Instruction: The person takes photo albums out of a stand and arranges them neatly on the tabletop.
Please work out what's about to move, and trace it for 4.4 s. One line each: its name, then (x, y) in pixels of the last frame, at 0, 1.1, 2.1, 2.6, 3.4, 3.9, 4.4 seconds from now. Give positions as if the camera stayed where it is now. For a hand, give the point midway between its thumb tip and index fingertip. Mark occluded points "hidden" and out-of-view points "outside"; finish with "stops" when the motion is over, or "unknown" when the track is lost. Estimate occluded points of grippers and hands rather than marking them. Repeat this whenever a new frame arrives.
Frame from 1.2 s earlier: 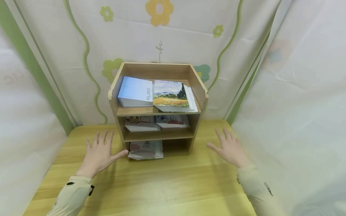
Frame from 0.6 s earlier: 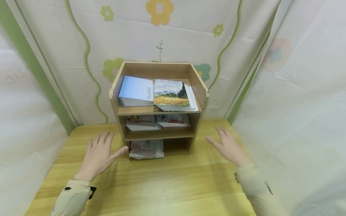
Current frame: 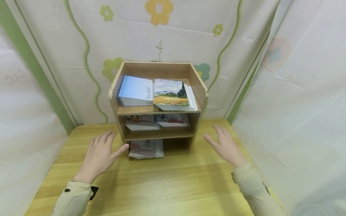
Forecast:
left hand: (119, 140) (124, 130) (144, 123) (151, 119) (155, 109) (158, 108) (160, 107)
right hand: (211, 131) (202, 128) (196, 124) (197, 120) (197, 114) (197, 110) (201, 109)

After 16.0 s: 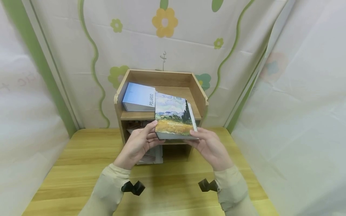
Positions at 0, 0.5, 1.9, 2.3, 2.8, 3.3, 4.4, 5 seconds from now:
photo album with wheat field painting cover: (175, 115) (172, 117) (171, 129) (170, 136) (167, 147) (170, 152) (172, 157) (172, 161)
left hand: (159, 125) (156, 128) (147, 149) (148, 157) (146, 170) (153, 170) (157, 175) (156, 177)
right hand: (189, 131) (187, 133) (185, 146) (185, 153) (182, 164) (184, 169) (186, 172) (186, 176)

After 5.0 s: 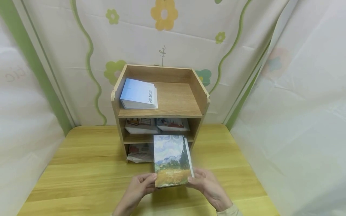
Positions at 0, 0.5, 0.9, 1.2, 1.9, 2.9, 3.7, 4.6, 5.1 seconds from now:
photo album with wheat field painting cover: (172, 161) (175, 163) (177, 165) (179, 165) (182, 166) (193, 172) (201, 173) (206, 174) (207, 175)
left hand: (156, 177) (160, 180) (162, 181) (165, 180) (169, 182) (182, 187) (189, 188) (198, 187) (201, 188)
right hand: (187, 176) (189, 179) (191, 181) (193, 180) (196, 183) (209, 193) (218, 191) (224, 190) (225, 190)

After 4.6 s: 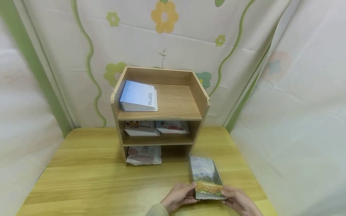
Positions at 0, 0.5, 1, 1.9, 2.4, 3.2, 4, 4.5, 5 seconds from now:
photo album with wheat field painting cover: (206, 177) (207, 178) (207, 177) (205, 173) (205, 171) (206, 168) (205, 164) (206, 162) (204, 161)
left hand: (197, 191) (200, 191) (198, 189) (196, 185) (193, 182) (194, 178) (193, 173) stops
right hand: (224, 193) (225, 193) (223, 193) (220, 188) (221, 186) (222, 182) (222, 178) (222, 176) (220, 174)

